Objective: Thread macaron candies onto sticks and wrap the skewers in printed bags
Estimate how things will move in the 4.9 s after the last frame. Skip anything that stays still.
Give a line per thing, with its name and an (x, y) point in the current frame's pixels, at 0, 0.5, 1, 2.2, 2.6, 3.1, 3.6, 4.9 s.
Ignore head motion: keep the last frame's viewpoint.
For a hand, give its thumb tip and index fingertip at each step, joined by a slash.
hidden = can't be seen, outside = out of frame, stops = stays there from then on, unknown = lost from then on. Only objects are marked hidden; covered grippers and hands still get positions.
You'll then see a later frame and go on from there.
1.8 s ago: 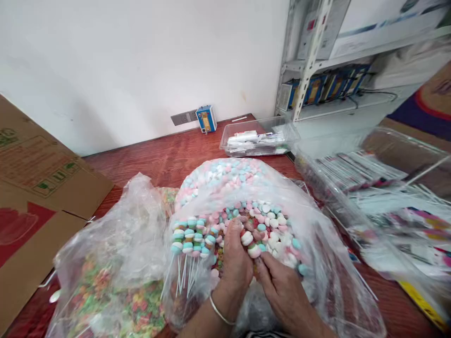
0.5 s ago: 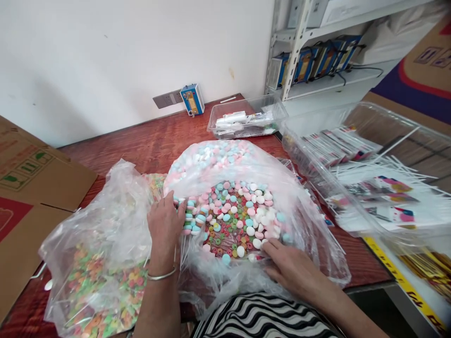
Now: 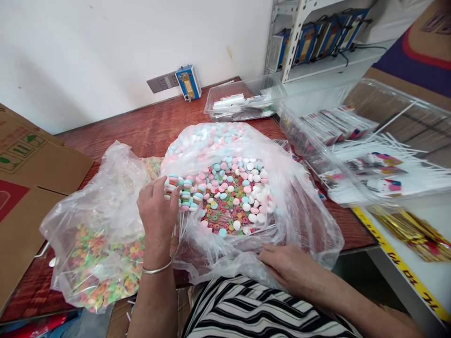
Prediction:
finished macaron candy skewer: (169, 191) (166, 200) stops
white skewer stick: hidden hidden (242, 212) (263, 205) (264, 210) (264, 208) stops
left hand: (175, 188)/(168, 177) (238, 257)/(238, 264) (234, 226)/(236, 217) (211, 215)/(217, 211) (221, 188)/(229, 188) (220, 183)/(225, 184) (224, 195)/(229, 196) (222, 195)/(228, 192)
right hand: (267, 261)/(267, 273) (262, 231)/(257, 233) (259, 219)/(255, 224) (261, 206)/(256, 212) (263, 208)/(259, 215) (263, 209)/(256, 214) (261, 210)/(258, 218) (259, 211)/(260, 221)

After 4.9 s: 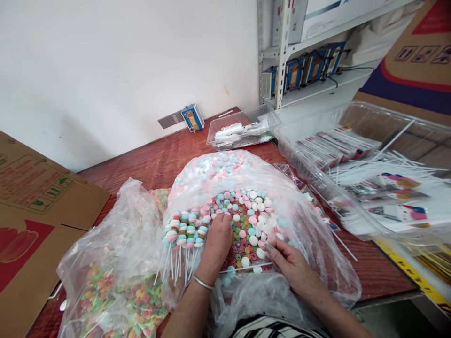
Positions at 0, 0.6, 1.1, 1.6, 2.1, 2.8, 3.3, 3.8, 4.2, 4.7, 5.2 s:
white skewer stick: (268, 243) (246, 237) (249, 239) (248, 237) (261, 227) (261, 242) (260, 241) (258, 242) (257, 240) (258, 237) (258, 249)
blue and pink macaron candy: hidden (231, 220) (233, 222) (236, 223) (259, 223) (257, 240) (257, 240) (256, 240) (254, 238) (256, 235) (256, 247)
left hand: (228, 227)/(233, 223) (227, 221)/(225, 215) (236, 226)/(233, 219) (239, 225)/(236, 219) (223, 231)/(224, 221) (235, 231)/(237, 226) (236, 227)/(238, 225) (239, 227)/(239, 227) (244, 233)/(245, 229) (228, 235)/(233, 238) (218, 239)/(225, 238)
right hand: (267, 247)/(269, 258) (258, 252)/(248, 251) (259, 252)/(256, 263) (253, 246)/(251, 257) (263, 230)/(261, 235) (268, 246)/(267, 250) (268, 246)/(267, 252) (267, 247)/(265, 251) (264, 244)/(264, 253) (265, 243)/(265, 253) (264, 254)/(267, 267)

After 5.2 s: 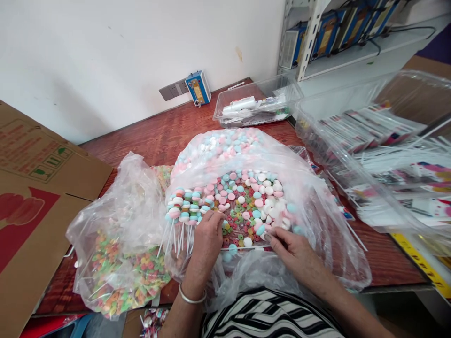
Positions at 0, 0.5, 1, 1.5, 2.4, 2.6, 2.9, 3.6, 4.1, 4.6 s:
white skewer stick: (263, 231) (268, 255) (266, 252) (251, 252) (282, 233) (278, 231) (276, 231) (276, 233) (270, 223) (267, 225)
blue and pink macaron candy: (260, 229) (266, 253) (264, 250) (251, 252) (283, 234) (279, 233) (278, 234) (277, 235) (271, 224) (268, 226)
green gummy ring: hidden hidden (223, 230) (235, 241) (279, 225) (274, 224) (273, 224) (272, 226) (265, 215) (263, 217)
left hand: (221, 219)/(228, 219) (225, 260)/(226, 271) (224, 232)/(225, 232) (237, 245)/(236, 240) (230, 254)/(236, 257) (229, 258)/(234, 260) (231, 224)/(230, 223) (229, 198)/(233, 198) (230, 199)/(232, 201) (231, 203)/(236, 199)
right hand: (269, 236)/(270, 248) (276, 260)/(279, 273) (275, 261)/(277, 272) (262, 259)/(261, 269) (287, 244)/(282, 248) (283, 242)/(278, 245) (282, 243)/(279, 249) (283, 243)/(277, 251) (277, 232)/(274, 243) (272, 234)/(269, 243)

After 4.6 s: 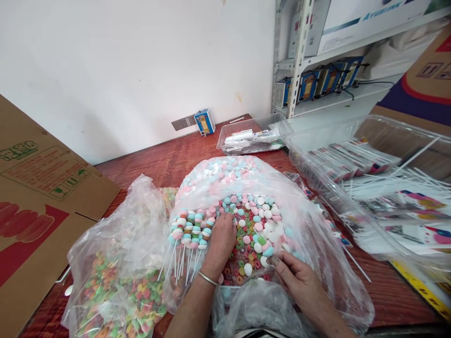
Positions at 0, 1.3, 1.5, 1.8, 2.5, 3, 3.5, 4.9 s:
white skewer stick: (266, 249) (259, 251) (260, 252) (259, 251) (260, 253) (258, 254) (254, 255) (255, 261)
blue and pink macaron candy: (268, 250) (261, 252) (261, 254) (260, 252) (261, 253) (259, 255) (255, 256) (255, 262)
green gummy ring: (262, 240) (253, 244) (254, 246) (253, 243) (256, 248) (253, 250) (249, 251) (249, 257)
pastel macaron candy: hidden (242, 231) (244, 232) (245, 233) (252, 241) (248, 243) (244, 245) (244, 253)
left hand: (232, 226)/(236, 222) (247, 235)/(242, 229) (247, 237)/(246, 230) (248, 237)/(247, 230) (241, 252)/(243, 231) (220, 246)/(222, 246) (222, 247)/(230, 240) (230, 243)/(232, 241)
right hand: (271, 258)/(270, 270) (267, 260)/(269, 275) (268, 262)/(270, 278) (265, 260)/(269, 275) (264, 258)/(263, 266) (268, 268)/(271, 282) (264, 267)/(263, 278) (267, 271)/(267, 279)

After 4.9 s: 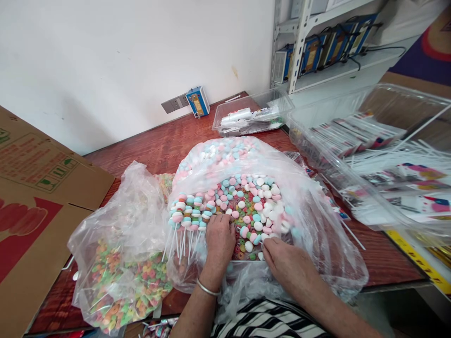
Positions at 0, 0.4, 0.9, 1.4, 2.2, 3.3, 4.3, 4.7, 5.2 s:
white skewer stick: (255, 238) (255, 240) (251, 237) (255, 231) (255, 230) (262, 218) (265, 217) stops
blue and pink macaron candy: (256, 239) (256, 240) (251, 237) (256, 232) (256, 230) (263, 218) (266, 218) stops
green gummy ring: (249, 236) (250, 233) (250, 230) (250, 227) (250, 226) (259, 214) stops
pastel macaron candy: (245, 232) (246, 234) (241, 234) (245, 223) (245, 222) (256, 209) stops
yellow gummy ring: hidden hidden (231, 218) (234, 215) (239, 216) (251, 204) stops
left hand: (231, 224)/(233, 222) (232, 226)/(235, 220) (230, 222)/(233, 217) (236, 218)/(234, 215) (237, 219)/(237, 217) (234, 205)/(239, 199) (234, 190)/(235, 188) (232, 208)/(235, 207) (235, 223)/(237, 220)
right hand: (267, 247)/(267, 254) (274, 250)/(267, 254) (266, 244)/(262, 251) (266, 240)/(265, 252) (262, 239)/(261, 253) (260, 223)/(258, 231) unknown

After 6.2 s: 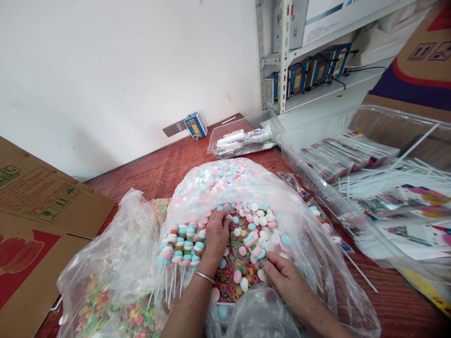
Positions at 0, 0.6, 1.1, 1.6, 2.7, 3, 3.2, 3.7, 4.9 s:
white skewer stick: (257, 253) (257, 252) (260, 235) (247, 247) (243, 278) (246, 278) (247, 277) (245, 278) (235, 278)
blue and pink macaron candy: (259, 253) (258, 253) (264, 236) (251, 246) (246, 281) (249, 280) (250, 281) (248, 281) (238, 277)
green gummy ring: (254, 247) (253, 247) (260, 229) (247, 240) (239, 272) (242, 273) (243, 273) (241, 273) (234, 270)
pastel macaron candy: (251, 239) (251, 240) (256, 220) (243, 231) (233, 264) (236, 265) (237, 265) (236, 266) (231, 261)
yellow gummy ring: (245, 233) (245, 233) (253, 212) (238, 224) (227, 256) (230, 257) (231, 258) (230, 258) (229, 254)
pink and white macaron candy: hidden hidden (247, 243) (236, 258) (217, 247) (220, 248) (220, 247) (220, 248) (222, 251)
left hand: (227, 218)/(229, 213) (230, 217)/(231, 212) (248, 249)/(243, 242) (241, 263)/(237, 252) (217, 251)/(216, 245) (220, 251)/(219, 245) (221, 251)/(218, 245) (220, 250)/(218, 246) (215, 249)/(219, 245)
right hand: (260, 260)/(265, 274) (260, 261)/(264, 274) (254, 246)/(251, 233) (244, 260)/(241, 251) (249, 294)/(256, 313) (252, 293)/(260, 314) (252, 293)/(259, 315) (249, 293)/(257, 314) (242, 286)/(241, 301)

